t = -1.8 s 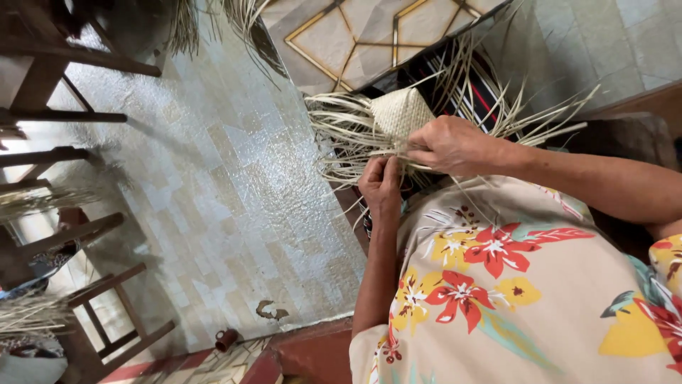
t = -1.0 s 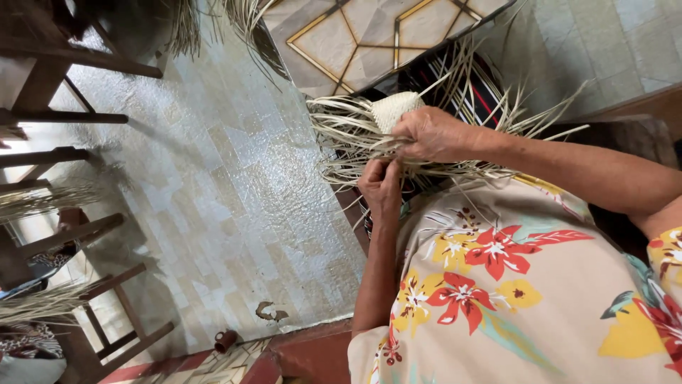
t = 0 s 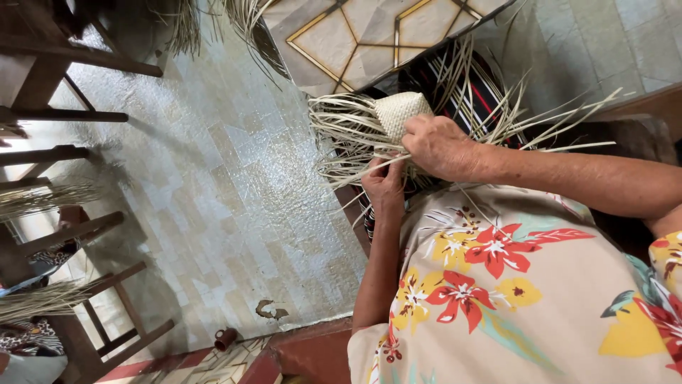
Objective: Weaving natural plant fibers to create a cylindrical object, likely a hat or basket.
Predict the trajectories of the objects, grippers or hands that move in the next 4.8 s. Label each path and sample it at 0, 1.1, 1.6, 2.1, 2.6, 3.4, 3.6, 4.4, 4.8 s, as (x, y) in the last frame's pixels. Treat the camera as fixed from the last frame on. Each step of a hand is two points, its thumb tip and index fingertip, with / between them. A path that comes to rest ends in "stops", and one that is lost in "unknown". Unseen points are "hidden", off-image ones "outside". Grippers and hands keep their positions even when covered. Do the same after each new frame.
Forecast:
left hand: (403, 149)/(406, 153) (389, 150)/(396, 160) (399, 147)/(403, 160) (399, 145)/(403, 156) (360, 134)/(362, 142) (404, 144)/(393, 157) (400, 142)/(393, 152) (389, 141)/(393, 148) (393, 134)/(394, 159)
right hand: (413, 153)/(417, 149) (390, 150)/(379, 146) (425, 159)/(432, 154) (429, 199)/(416, 180) (438, 165)/(444, 162) (424, 171)/(438, 164) (411, 160)/(421, 153) (393, 150)/(392, 151) (388, 293)/(382, 297)

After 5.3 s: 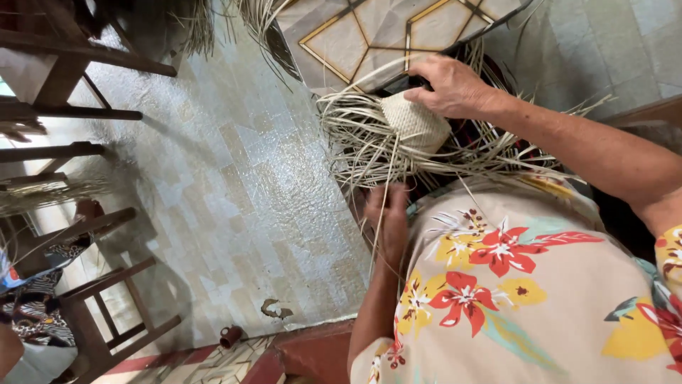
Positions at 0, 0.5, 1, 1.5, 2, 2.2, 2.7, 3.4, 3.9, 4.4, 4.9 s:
partly woven straw basket with loose fiber ends: (415, 125) (421, 144) (468, 158) (443, 118) (430, 129) (427, 132) (426, 134) (434, 120) (435, 118) (437, 117) (440, 122)
left hand: (400, 193)/(404, 197) (330, 170)/(351, 171) (327, 39)/outside (331, 120)/(324, 117) (399, 149)/(395, 146) (398, 155)/(392, 158) (402, 166)/(400, 164) (405, 165)/(408, 163) (407, 155)/(406, 156) (414, 156)/(414, 162) (415, 156)/(418, 161)
right hand: (404, 96)/(409, 73) (427, 138)/(414, 102) (477, 196)/(455, 128) (453, 114)/(449, 80) (434, 107)/(430, 95) (427, 107)/(423, 99) (430, 98)/(425, 97) (403, 158)/(405, 154) (403, 156)/(408, 154) (403, 157)/(408, 155) (422, 175)/(433, 177)

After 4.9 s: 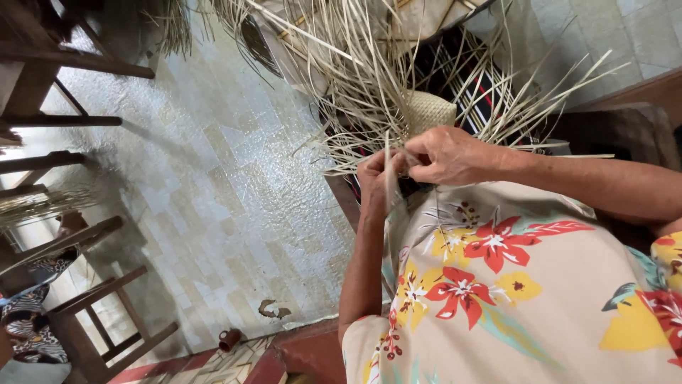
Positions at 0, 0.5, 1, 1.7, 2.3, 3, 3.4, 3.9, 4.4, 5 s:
right hand: (411, 172)/(422, 173) (421, 167)/(433, 172) (420, 155)/(404, 154) (410, 164)/(423, 163) (419, 161)/(418, 156) (405, 147)/(405, 144) (408, 165)/(430, 167) (423, 154)/(428, 157) (409, 151)/(406, 146) (420, 158)/(423, 158)

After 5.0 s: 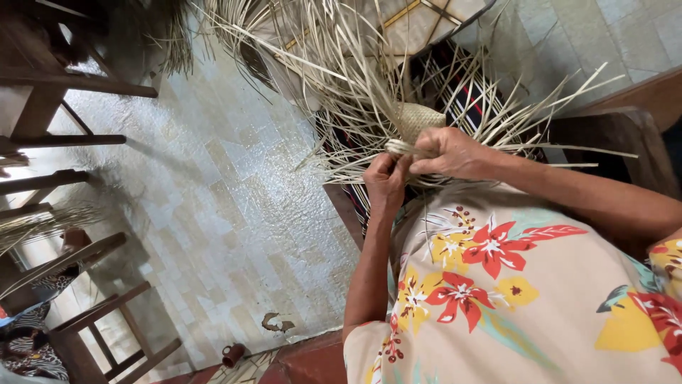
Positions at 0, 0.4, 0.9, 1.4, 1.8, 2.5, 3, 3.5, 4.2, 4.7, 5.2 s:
partly woven straw basket with loose fiber ends: (418, 126) (412, 125) (412, 127) (411, 127) (412, 125) (410, 114) (417, 120) (413, 120) (407, 120) stops
left hand: (403, 154)/(402, 168) (402, 149)/(399, 164) (397, 149)/(397, 163) (338, 132)/(323, 134) (399, 148)/(398, 153) (395, 144)/(395, 150) (399, 128)/(395, 156) (440, 195)/(435, 195) (386, 156)/(388, 157) (393, 160)/(395, 159) (392, 156)/(391, 152)
right hand: (416, 166)/(419, 166) (543, 148)/(562, 81) (423, 178)/(432, 171) (427, 174)/(430, 175) (421, 173)/(426, 173) (394, 139)/(393, 143) (388, 208)/(383, 203) (415, 139)/(407, 127) (406, 140)/(395, 129) (393, 154)/(389, 157) (380, 155)/(381, 149)

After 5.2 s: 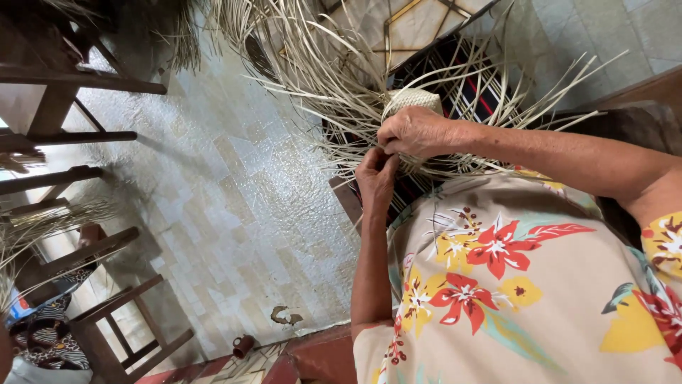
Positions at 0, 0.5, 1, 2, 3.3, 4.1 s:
left hand: (397, 153)/(396, 149) (396, 151)/(403, 161) (399, 152)/(405, 150) (399, 150)/(406, 158) (400, 148)/(403, 160) (397, 151)/(403, 149)
right hand: (384, 152)/(386, 147) (392, 159)/(394, 163) (419, 153)/(427, 159) (404, 148)/(395, 144) (418, 152)/(406, 160) (413, 166)/(419, 163)

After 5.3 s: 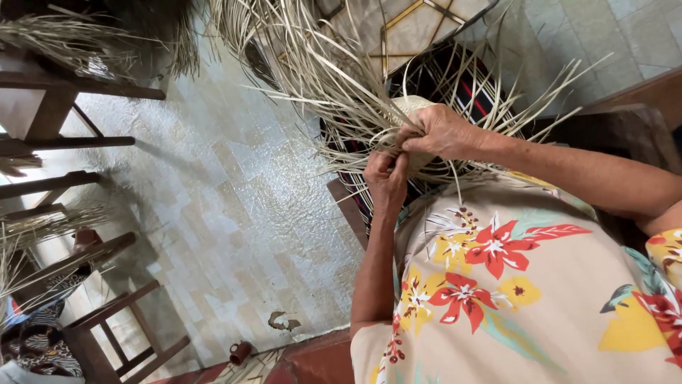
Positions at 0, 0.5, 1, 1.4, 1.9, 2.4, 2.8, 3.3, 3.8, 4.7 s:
left hand: (399, 148)/(400, 166) (402, 148)/(403, 161) (407, 149)/(402, 162) (391, 141)/(394, 152) (348, 146)/(343, 151) (404, 142)/(400, 152) (401, 139)/(398, 148) (397, 137)/(398, 156) (446, 189)/(444, 179) (395, 160)/(396, 159)
right hand: (407, 149)/(399, 144) (408, 153)/(409, 146) (424, 209)/(408, 195) (442, 178)/(442, 173) (435, 173)/(437, 174) (405, 158)/(403, 148) (405, 145)/(393, 138) (390, 227)/(393, 225) (411, 140)/(417, 141) (393, 157)/(397, 157)

